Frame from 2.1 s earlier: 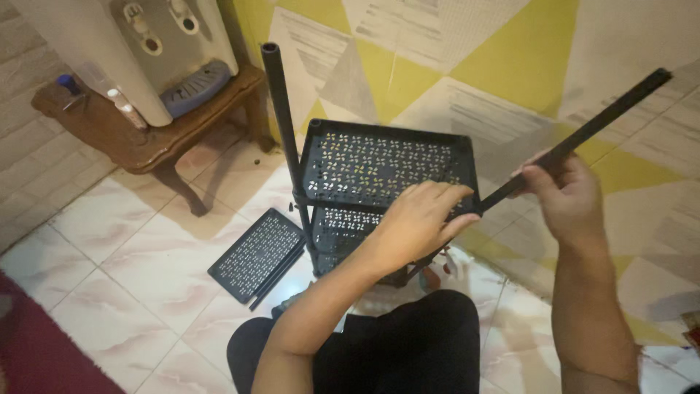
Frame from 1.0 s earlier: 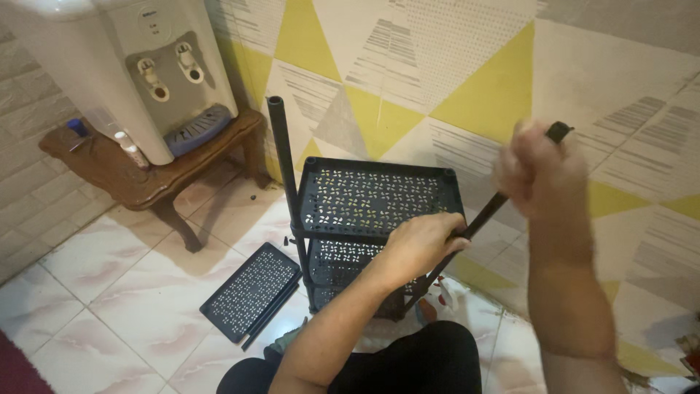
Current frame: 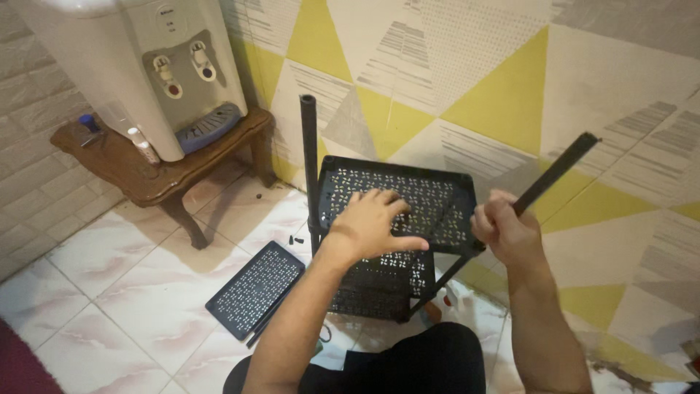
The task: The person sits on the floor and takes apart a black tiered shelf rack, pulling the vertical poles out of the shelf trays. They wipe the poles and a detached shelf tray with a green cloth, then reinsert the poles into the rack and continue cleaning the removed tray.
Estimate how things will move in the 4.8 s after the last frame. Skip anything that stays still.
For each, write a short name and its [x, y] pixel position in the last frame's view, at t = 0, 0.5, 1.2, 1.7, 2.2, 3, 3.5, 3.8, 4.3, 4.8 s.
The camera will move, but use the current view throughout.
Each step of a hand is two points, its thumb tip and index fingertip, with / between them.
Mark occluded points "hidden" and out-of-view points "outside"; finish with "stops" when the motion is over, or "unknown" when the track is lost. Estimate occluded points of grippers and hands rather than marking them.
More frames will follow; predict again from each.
right hand: [488, 190]/[496, 215] [570, 127]/[580, 159] [513, 217]/[517, 227] [525, 186]/[527, 202] [521, 158]/[522, 178] [578, 114]/[566, 142] [547, 150]/[553, 169] [506, 180]/[498, 202] [568, 111]/[567, 143] [490, 209]/[494, 223]

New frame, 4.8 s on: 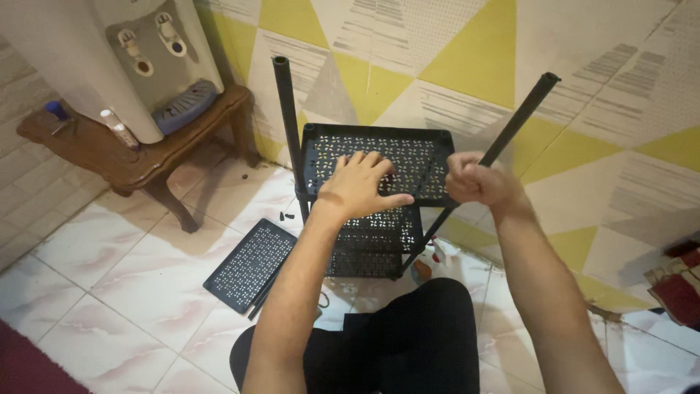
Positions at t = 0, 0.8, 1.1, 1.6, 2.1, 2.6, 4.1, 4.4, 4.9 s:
black tiered shelf rack: [374, 200] [375, 201] [374, 202] [372, 197] [371, 198] [371, 193] [373, 181] stops
black rack pole: [503, 140] [511, 139] [508, 137] [509, 129] [509, 133] [508, 120] [419, 137] [403, 137] [306, 107]
left hand: [408, 203]/[386, 174] [410, 206]/[388, 175] [410, 205]/[387, 172] [399, 169]/[379, 164] [279, 35]/[303, 69] [272, 74]/[301, 94] [376, 212]/[366, 185] [387, 215]/[371, 201] [311, 164]/[316, 149]
right hand: [470, 164]/[475, 178] [485, 145]/[493, 161] [488, 127]/[489, 138] [530, 81]/[510, 112] [567, 58]/[529, 104] [543, 98]/[496, 129] [445, 172]/[446, 149] [434, 181]/[431, 176] [387, 225]/[382, 198]

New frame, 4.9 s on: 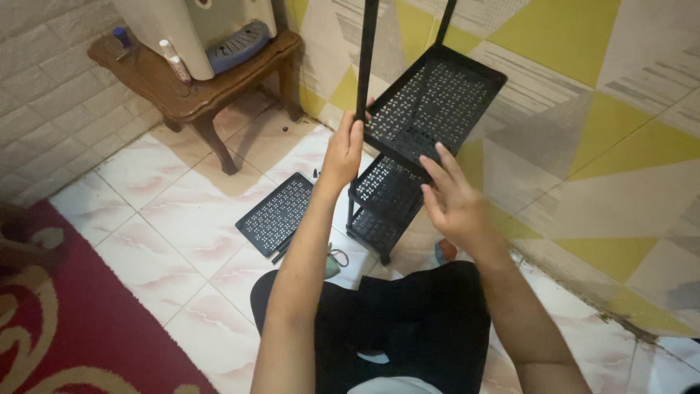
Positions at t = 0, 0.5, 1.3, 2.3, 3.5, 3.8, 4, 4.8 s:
black rack pole: [366, 59] [358, 54] [392, 22] hidden hidden hidden hidden hidden
black rack pole: [287, 250] [287, 250] [287, 250] [287, 250] [319, 225] [350, 238] [322, 228] [300, 228]
spray bottle with white trigger head: [446, 252] [446, 252] [446, 252] [446, 252] [446, 252] [452, 239] [461, 236] [331, 264]
left hand: [360, 120]/[367, 107] [430, 189]/[424, 161] [364, 108]/[373, 93] [299, 258]/[292, 250] [326, 269]/[320, 268] [353, 277]/[354, 276] [328, 270]/[334, 264] [300, 256]/[313, 267]
right hand: [426, 190]/[426, 162] [466, 121]/[467, 118] [432, 177]/[451, 137] [349, 260]/[340, 243] [432, 229]/[432, 219] [464, 238]/[468, 217] [469, 232]/[476, 229] [317, 252]/[316, 244]

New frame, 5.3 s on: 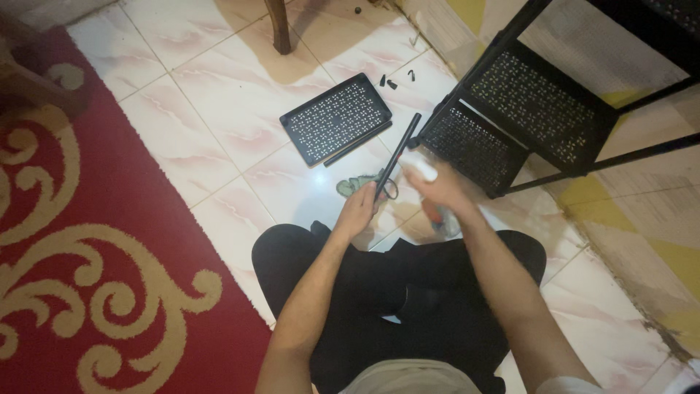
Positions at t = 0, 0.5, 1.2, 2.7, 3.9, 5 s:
black rack pole: [397, 155] [402, 158] [396, 157] [385, 174] [411, 190] [411, 210]
spray bottle with white trigger head: [432, 197] [441, 193] [495, 193] [513, 196] stops
green cloth: [359, 185] [359, 185] [359, 185] [395, 183] [476, 153] [405, 189]
left hand: [373, 185]/[380, 197] [374, 185]/[380, 200] [370, 184]/[378, 198] [361, 186]/[374, 192] [388, 217]/[383, 213] [398, 239]/[387, 227]
right hand: [405, 174]/[406, 165] [419, 167]/[420, 163] [505, 189]/[517, 174] [387, 213]/[390, 213] [474, 169]/[487, 158] [412, 188]/[411, 180]

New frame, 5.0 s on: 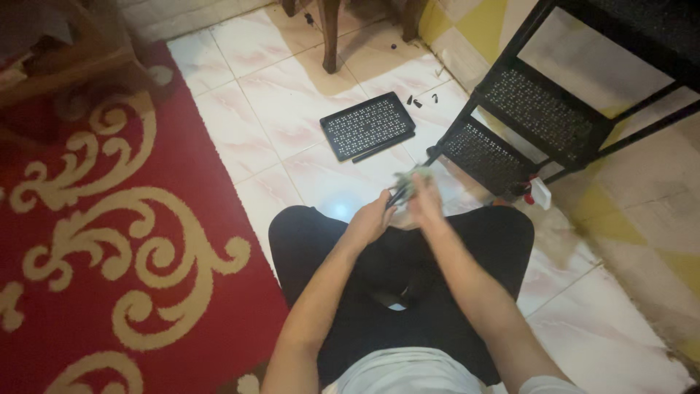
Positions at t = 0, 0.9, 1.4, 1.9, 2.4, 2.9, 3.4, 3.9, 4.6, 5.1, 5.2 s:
black rack pole: [409, 184] [397, 164] [395, 165] [393, 167] [392, 169] [399, 172] [398, 182] [394, 172] [400, 170] [395, 185] [400, 192]
green cloth: [411, 184] [380, 195] [376, 199] [384, 182] [387, 181] [393, 174] [420, 158] [392, 184] [391, 185] [396, 175] [413, 166]
left hand: [395, 208]/[388, 198] [379, 195]/[374, 194] [376, 196]/[375, 190] [377, 204]/[374, 203] [374, 202]/[374, 198] [378, 206]/[375, 206] [376, 201]/[372, 201] [369, 185]/[369, 185] [377, 202]/[373, 194] [377, 211]/[375, 214] [378, 215]/[377, 223]
right hand: [414, 173]/[415, 168] [389, 185]/[382, 184] [384, 185]/[377, 186] [374, 199]/[380, 178] [391, 169]/[382, 172] [404, 160]/[389, 164] [426, 152]/[414, 153] [389, 193]/[385, 176] [400, 176]/[389, 180] [403, 161]/[386, 163] [421, 158]/[409, 158]

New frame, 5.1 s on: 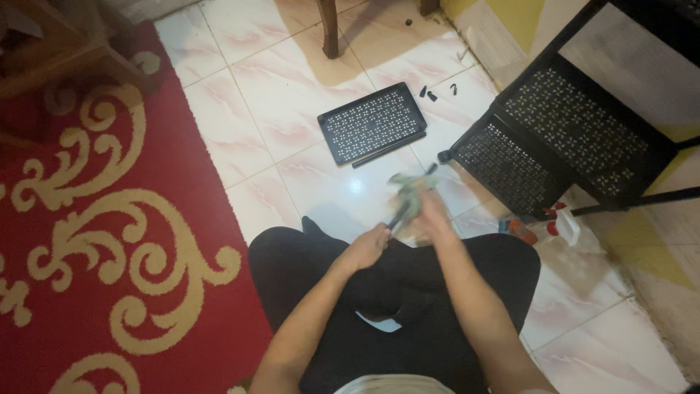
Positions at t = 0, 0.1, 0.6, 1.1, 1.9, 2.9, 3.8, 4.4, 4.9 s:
black rack pole: [407, 204] [413, 211] [416, 212] [373, 202] [411, 204] [393, 176] [417, 196] [413, 193] [404, 192]
green cloth: [409, 194] [429, 182] [440, 180] [385, 212] [415, 199] [422, 200] [452, 171] [400, 200] [425, 175]
left hand: [385, 233]/[383, 234] [387, 238]/[386, 244] [389, 233]/[390, 243] [380, 207]/[373, 194] [392, 234]/[389, 229] [365, 194]/[369, 200] [386, 215]/[387, 222] [385, 215]/[382, 214] [379, 204]/[374, 209]
right hand: [418, 180]/[398, 180] [439, 174]/[425, 172] [449, 173]/[433, 172] [392, 215]/[387, 209] [426, 183]/[414, 188] [425, 196]/[423, 196] [456, 160]/[436, 159] [397, 204]/[384, 198] [416, 196]/[421, 170]

